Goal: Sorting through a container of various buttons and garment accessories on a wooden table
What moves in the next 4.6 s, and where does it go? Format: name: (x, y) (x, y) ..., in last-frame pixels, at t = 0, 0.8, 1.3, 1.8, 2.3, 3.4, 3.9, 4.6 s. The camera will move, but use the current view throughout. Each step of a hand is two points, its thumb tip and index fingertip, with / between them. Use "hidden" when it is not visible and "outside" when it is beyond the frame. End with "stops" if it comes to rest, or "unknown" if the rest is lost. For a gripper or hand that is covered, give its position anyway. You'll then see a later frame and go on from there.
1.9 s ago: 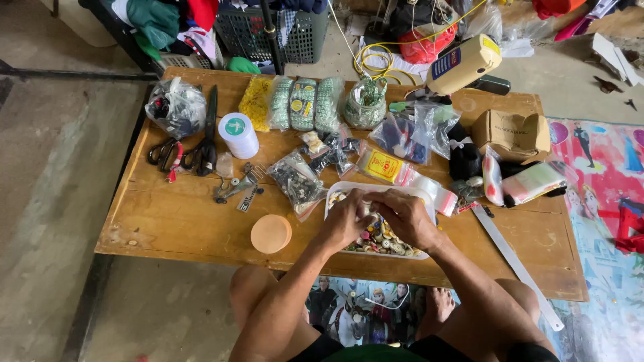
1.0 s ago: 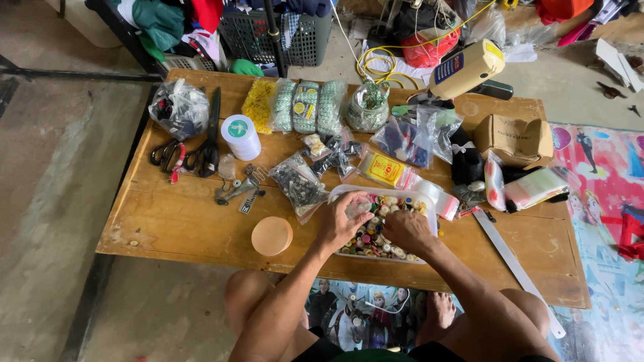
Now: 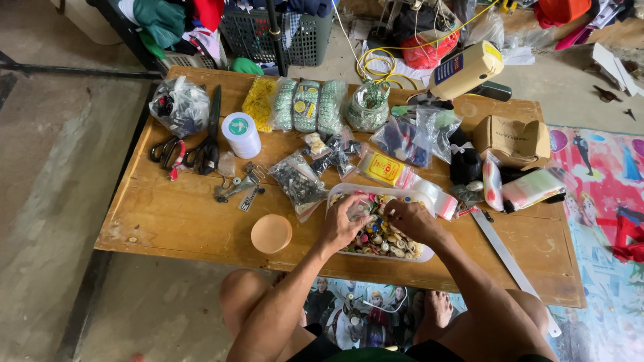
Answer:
small clear zip bag with cream buttons: (358, 209) (354, 209) (361, 212) (346, 201) (337, 198) (353, 207) (332, 197) (331, 198)
left hand: (374, 219)/(370, 200) (366, 217)/(363, 198) (374, 221)/(371, 200) (360, 206)/(356, 189) (352, 204)/(342, 185) (366, 216)/(359, 195) (344, 201)/(334, 181) (345, 204)/(334, 184)
right hand: (389, 221)/(383, 212) (372, 222)/(371, 217) (369, 213)/(370, 204) (374, 212)/(374, 206) (360, 215)/(365, 208) (363, 208)/(363, 203) (358, 212)/(356, 205) (347, 216)/(349, 217)

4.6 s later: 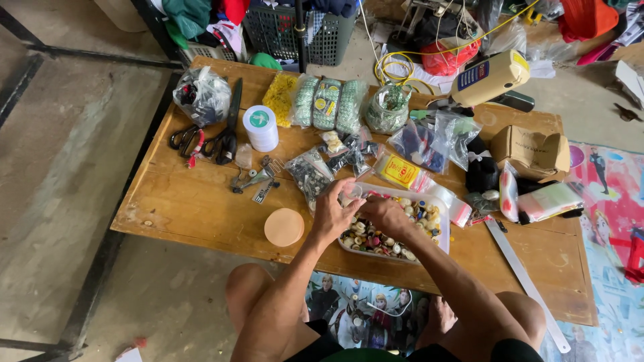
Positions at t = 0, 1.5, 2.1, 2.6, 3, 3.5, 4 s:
small clear zip bag with cream buttons: (349, 195) (345, 191) (346, 192) (347, 193) (363, 197) (366, 200) (344, 187)
left hand: (362, 202)/(353, 182) (360, 195)/(348, 175) (361, 197)/(348, 177) (362, 198)/(350, 179) (375, 206)/(364, 187) (380, 209)/(373, 191) (361, 192)/(348, 173)
right hand: (361, 215)/(363, 217) (363, 213)/(363, 207) (361, 212)/(365, 210) (358, 211)/(367, 208) (384, 190)/(380, 187) (377, 193)/(374, 187) (355, 213)/(362, 210)

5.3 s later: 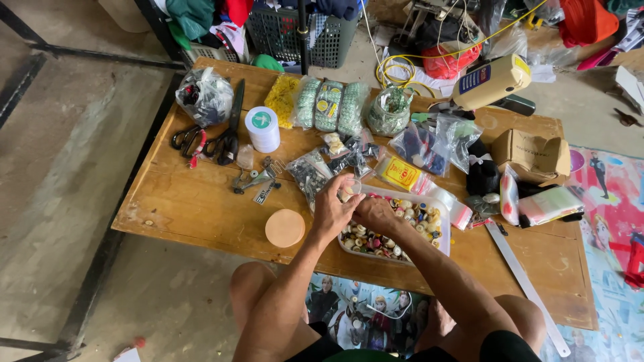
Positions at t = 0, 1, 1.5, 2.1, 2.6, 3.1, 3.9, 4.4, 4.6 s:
small clear zip bag with cream buttons: (348, 190) (364, 200) (346, 189) (347, 190) (348, 192) (349, 193) (365, 207) (364, 198) (345, 189)
left hand: (364, 197)/(353, 178) (374, 206)/(369, 189) (361, 192)/(349, 175) (362, 194)/(350, 175) (363, 198)/(351, 178) (364, 200)/(353, 180) (377, 214)/(373, 195) (374, 200)/(365, 189) (358, 189)/(352, 176)
right hand: (352, 219)/(362, 215) (371, 201)/(367, 193) (356, 223)/(356, 219) (360, 234)/(360, 227) (364, 233)/(364, 229) (363, 232)/(367, 229) (372, 205)/(368, 198) (390, 193)/(387, 200) (370, 237)/(368, 233)

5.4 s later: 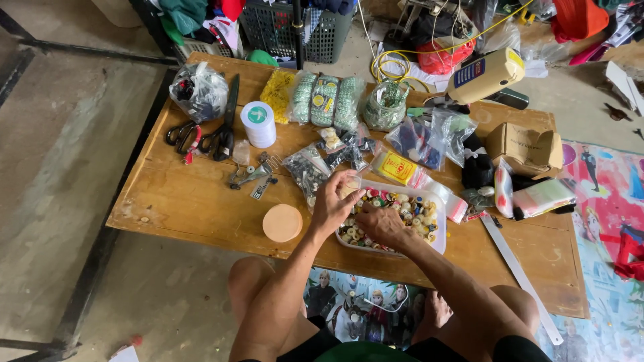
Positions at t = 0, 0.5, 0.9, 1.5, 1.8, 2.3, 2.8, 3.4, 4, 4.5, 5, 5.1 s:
small clear zip bag with cream buttons: (348, 188) (350, 188) (351, 190) (371, 199) (375, 202) (374, 198) (375, 203) (375, 205) (374, 204) (372, 204) (340, 189) (346, 193)
left hand: (364, 191)/(354, 173) (365, 191)/(355, 173) (367, 196)/(358, 178) (387, 206)/(378, 188) (370, 195)/(375, 187) (371, 192)/(374, 191) (378, 196)/(380, 195) (379, 200)/(381, 201) (374, 197)/(376, 200) (374, 199)/(374, 201) (337, 173)/(338, 177) (341, 177)/(342, 181)
right hand: (357, 226)/(360, 224) (361, 230)/(367, 228) (374, 209)/(373, 204) (377, 202)/(375, 192) (391, 194)/(389, 189) (387, 196)/(388, 190) (383, 201)/(383, 197) (381, 197)/(380, 196) (377, 202)/(378, 198) (377, 204)/(377, 200) (402, 188)/(402, 195) (399, 185)/(403, 195)

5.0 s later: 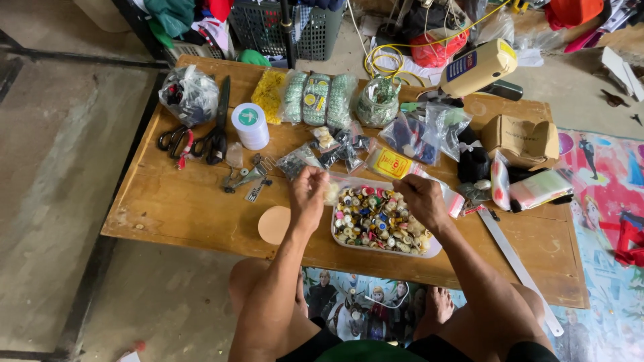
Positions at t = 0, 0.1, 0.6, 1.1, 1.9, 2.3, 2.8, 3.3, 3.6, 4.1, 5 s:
small clear zip bag with cream buttons: (331, 190) (338, 193) (356, 204) (357, 200) (356, 201) (344, 192) (361, 211) (362, 203) (344, 146) (337, 135) (337, 135)
left hand: (328, 175)/(329, 178) (332, 178)/(333, 181) (354, 192)/(354, 196) (350, 189)/(351, 193) (349, 193)/(349, 193) (339, 183)/(338, 185) (364, 205)/(366, 206) (340, 182)/(343, 182) (308, 174)/(312, 168) (327, 178)/(332, 175) (345, 186)/(350, 185)
right hand: (394, 186)/(394, 193) (391, 183)/(395, 194) (379, 193)/(379, 197) (377, 202)/(370, 196) (371, 211)/(364, 209) (372, 239)/(366, 246) (367, 212)/(366, 205) (369, 202)/(365, 204) (354, 147)/(353, 146) (392, 188)/(389, 183) (441, 197)/(446, 191)

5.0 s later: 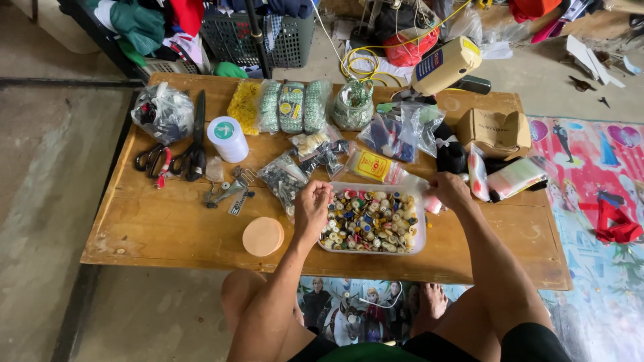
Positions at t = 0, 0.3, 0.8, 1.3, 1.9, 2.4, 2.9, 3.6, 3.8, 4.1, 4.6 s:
small empty clear zip bag: (428, 191) (431, 190) (379, 208) (362, 203) (366, 210) (363, 208) (363, 212) (363, 213) (359, 212) stops
left hand: (326, 191)/(332, 190) (327, 191)/(332, 190) (375, 213)/(381, 198) (369, 207)/(365, 212) (373, 211)/(367, 210) (376, 219)/(365, 212) (370, 223)/(364, 196) (370, 227)/(368, 209) (366, 226)/(364, 209) (368, 224)/(367, 203) (375, 218)/(370, 199)
right hand: (425, 192)/(429, 186) (433, 181)/(432, 180) (378, 197)/(383, 207) (379, 191)/(377, 198) (370, 209)/(367, 204) (373, 212)/(374, 211) (372, 224)/(365, 225) (366, 220)/(360, 214) (367, 220)/(361, 218) (365, 217)/(359, 214) (365, 213)/(358, 211)

